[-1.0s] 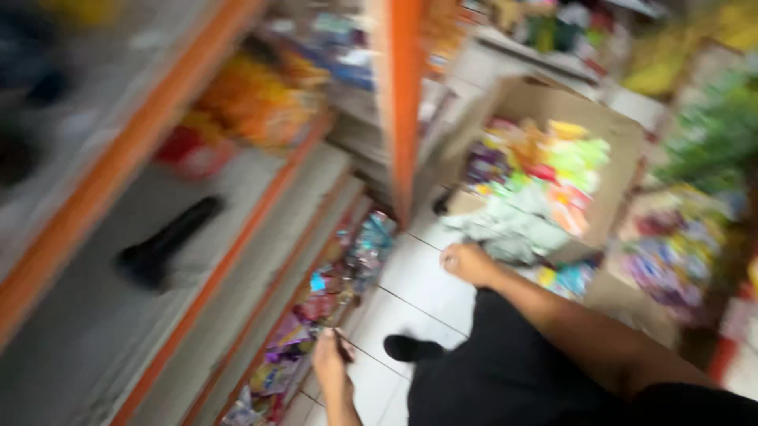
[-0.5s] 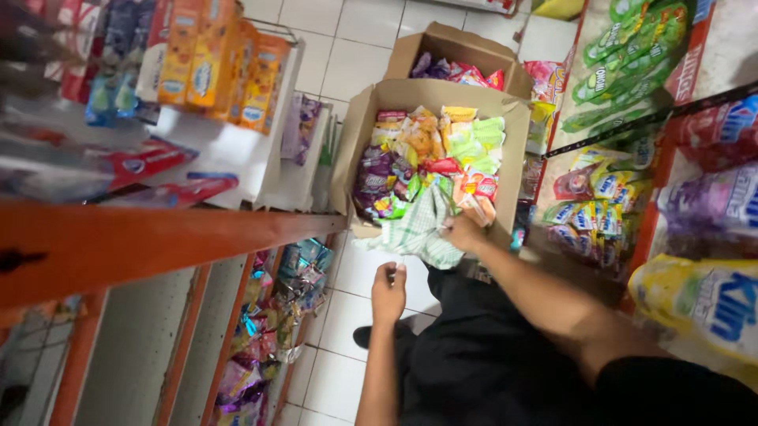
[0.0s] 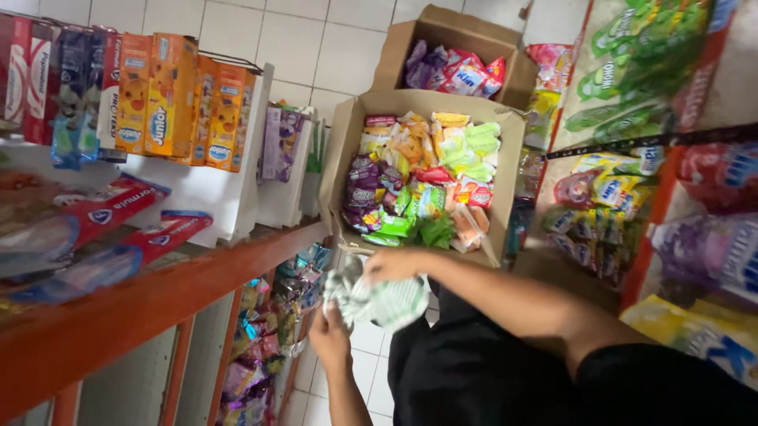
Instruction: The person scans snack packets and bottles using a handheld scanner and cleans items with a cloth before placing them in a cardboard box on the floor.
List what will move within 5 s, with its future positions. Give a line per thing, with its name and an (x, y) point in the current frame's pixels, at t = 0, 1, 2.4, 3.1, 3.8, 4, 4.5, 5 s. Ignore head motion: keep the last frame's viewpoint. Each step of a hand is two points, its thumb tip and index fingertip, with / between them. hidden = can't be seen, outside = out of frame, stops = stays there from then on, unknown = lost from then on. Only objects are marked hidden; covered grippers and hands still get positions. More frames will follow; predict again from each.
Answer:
green and white checked cloth: (377, 296) (369, 304) (370, 364) outside outside outside outside outside
red snack packet: (434, 175) (442, 189) outside outside outside outside (317, 410) (300, 418)
left hand: (332, 306)/(339, 306) (314, 351)/(319, 350) outside/(363, 416) outside outside outside (315, 412)/(315, 414) (320, 424)/(305, 420)
right hand: (368, 284)/(367, 282) (456, 183)/(455, 190) outside outside (377, 398)/(366, 400) (394, 394)/(380, 399) (335, 425)/(330, 418) outside/(318, 417)

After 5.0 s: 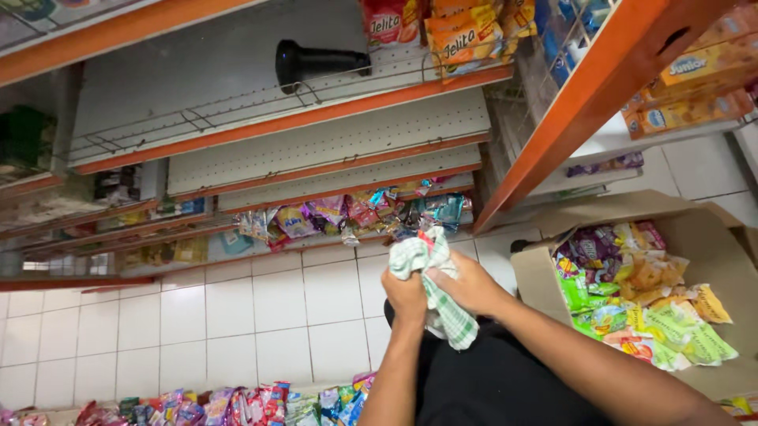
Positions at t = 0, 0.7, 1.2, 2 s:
green and white checked cloth: (429, 282) (381, 266) (347, 263) (329, 271)
red snack packet: (425, 241) (374, 238) (344, 249) (337, 255)
left hand: (415, 263)/(415, 247) (373, 255)/(370, 237) (344, 262)/(343, 248) (319, 264)/(324, 257)
right hand: (436, 269)/(431, 258) (402, 248)/(402, 239) (353, 248)/(361, 246) (353, 242)/(344, 253)

